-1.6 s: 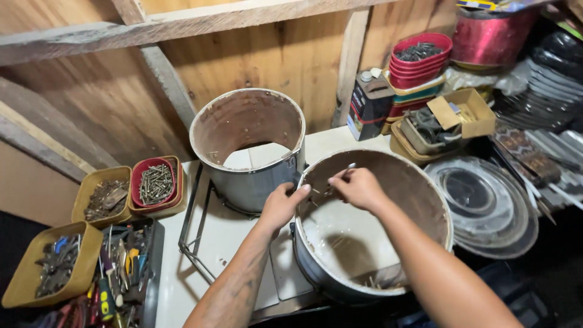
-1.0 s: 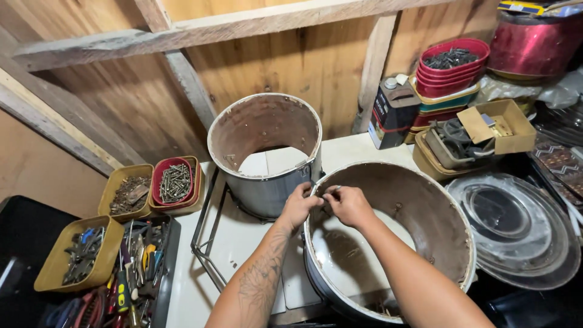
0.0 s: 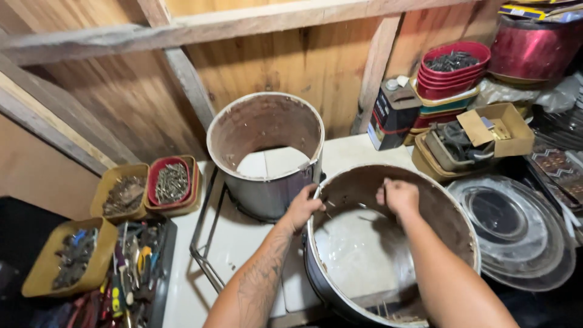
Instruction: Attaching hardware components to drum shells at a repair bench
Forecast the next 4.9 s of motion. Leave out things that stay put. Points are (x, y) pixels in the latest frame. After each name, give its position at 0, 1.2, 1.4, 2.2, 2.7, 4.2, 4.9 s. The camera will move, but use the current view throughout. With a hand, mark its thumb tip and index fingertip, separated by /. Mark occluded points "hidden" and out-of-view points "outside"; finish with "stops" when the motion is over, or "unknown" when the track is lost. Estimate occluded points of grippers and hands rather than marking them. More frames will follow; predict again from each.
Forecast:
small metal wrench: (383, 193) hidden hidden (345, 198) (341, 197) (329, 187) (324, 187)
right hand: (377, 183)/(375, 188) (351, 225)/(356, 224) (347, 238)/(349, 238) (354, 203)/(352, 206) (356, 200)/(352, 200) (332, 190)/(328, 183) (326, 191)/(323, 189)

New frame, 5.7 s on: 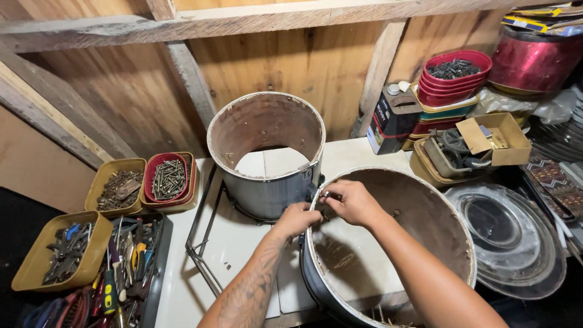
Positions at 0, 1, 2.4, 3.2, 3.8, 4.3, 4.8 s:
small metal wrench: (328, 195) (325, 194) (344, 188) (331, 223) (321, 234) (336, 218) (332, 216)
right hand: (326, 200)/(323, 195) (326, 195)/(323, 192) (354, 178)/(351, 185) (336, 235)/(334, 230) (327, 251)/(321, 244) (337, 222)/(334, 216) (331, 219)/(329, 212)

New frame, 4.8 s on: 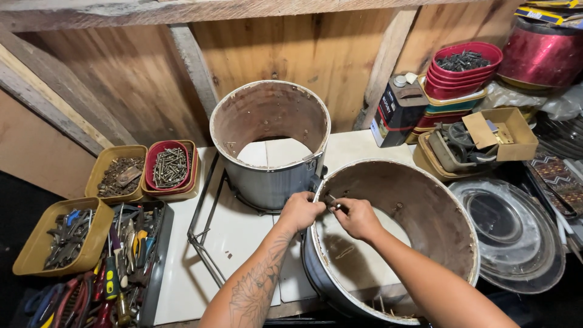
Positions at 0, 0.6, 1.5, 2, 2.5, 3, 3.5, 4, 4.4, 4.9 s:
dark drum shell with brown interior: (394, 242) (394, 242) (395, 241) (394, 244) (389, 246) (386, 254) (382, 245) (386, 217) (395, 211) (393, 201)
dark drum shell with cracked rim: (271, 143) (271, 143) (271, 143) (271, 143) (271, 143) (271, 143) (264, 146) (237, 163) (233, 181) (227, 193)
small metal wrench: (335, 207) (327, 214) (342, 201) (345, 203) (363, 226) (393, 264) (265, 152) (255, 188) (265, 203) (269, 218)
black metal rod carrier frame: (197, 226) (197, 226) (197, 226) (197, 226) (197, 226) (197, 226) (239, 307) outside outside outside
left hand: (326, 208)/(319, 200) (326, 209)/(318, 199) (326, 208)/(318, 200) (326, 207)/(317, 198) (323, 202)/(312, 182) (377, 260)/(383, 256) (259, 165)/(254, 169) (251, 193)/(246, 195) (254, 216)/(253, 218) (258, 231)/(258, 227)
right hand: (335, 210)/(333, 203) (329, 217)/(327, 213) (342, 203)/(341, 199) (345, 202)/(345, 199) (367, 221)/(370, 218) (401, 277)/(398, 264) (385, 302)/(432, 311) (421, 271)/(443, 261) (437, 257)/(457, 242) (436, 240)/(464, 218)

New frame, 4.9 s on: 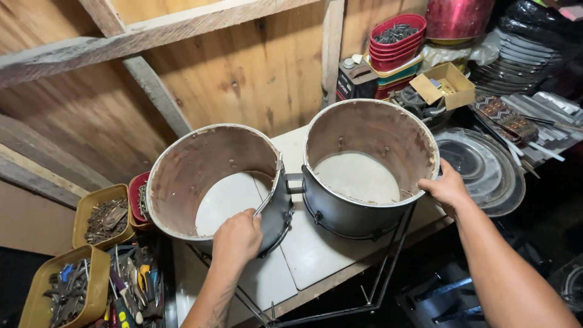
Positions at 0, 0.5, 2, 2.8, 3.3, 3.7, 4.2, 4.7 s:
small metal wrench: (263, 204) (265, 212) (266, 165) (266, 167) (265, 167) (266, 160) (272, 163) (276, 162)
black metal rod carrier frame: (351, 308) (382, 288) (388, 229) stops
left hand: (257, 218)/(256, 216) (258, 221)/(252, 233) (282, 172)/(281, 171) (280, 178)/(280, 179) (280, 177)/(278, 172) (280, 174)/(280, 169) (272, 173)/(274, 164) (274, 173)/(275, 167)
right hand: (413, 185)/(431, 161) (417, 178)/(436, 157) (283, 175)/(287, 166) (291, 178)/(296, 166) (286, 180)/(292, 163) (291, 180)/(289, 171) (288, 175)/(288, 169) (290, 175)/(290, 174)

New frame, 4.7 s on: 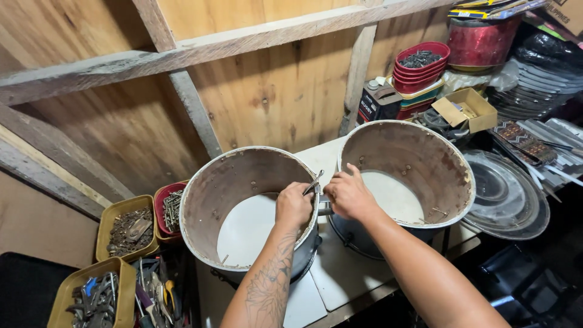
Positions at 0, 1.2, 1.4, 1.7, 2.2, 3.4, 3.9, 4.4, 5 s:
small metal wrench: (313, 182) (337, 182) (361, 195) (382, 208) (400, 239) hidden hidden (294, 283) (424, 197)
left hand: (312, 193)/(312, 187) (345, 188)/(345, 181) (373, 206)/(368, 200) (398, 221)/(392, 214) (416, 247)/(407, 243) unknown
right hand: (327, 196)/(328, 195) (353, 182)/(354, 178) (369, 197)/(368, 193) (395, 215)/(391, 210) (443, 227)/(439, 224) (492, 203)/(496, 203) (496, 182)/(497, 183) (509, 184)/(508, 182) (460, 196)/(450, 201)

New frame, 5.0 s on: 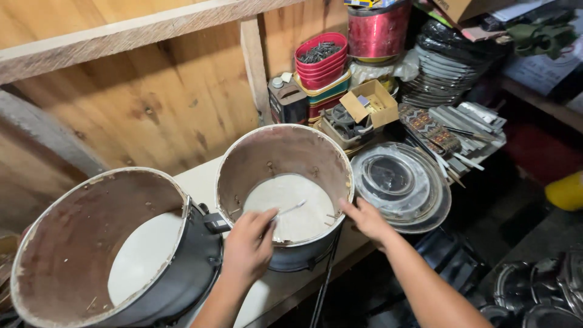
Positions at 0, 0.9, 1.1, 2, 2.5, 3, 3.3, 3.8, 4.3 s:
dark drum shell with brown interior: (285, 194) (290, 194) (294, 201) (303, 218) (306, 222) (309, 224) (309, 225) (309, 225) (305, 220)
dark drum shell with cracked rim: (113, 251) (113, 251) (132, 235) (121, 263) (111, 256) (118, 259) (117, 260) (118, 258) (111, 259)
small metal wrench: (290, 210) (326, 179) (334, 199) (327, 205) (340, 232) (351, 222) (357, 216) (368, 207) (368, 226)
left hand: (274, 224)/(277, 211) (329, 181)/(327, 184) (336, 194)/(335, 196) (332, 204)/(325, 212) (326, 235)/(321, 232) (361, 242)/(352, 226) (371, 243)/(365, 235) (371, 215)/(362, 219) (375, 229)/(361, 234)
right hand: (341, 200)/(342, 203) (350, 225)/(344, 224) (354, 235)/(345, 231) (366, 261)/(355, 250) (369, 265)/(358, 252) (374, 270)/(363, 247) stops

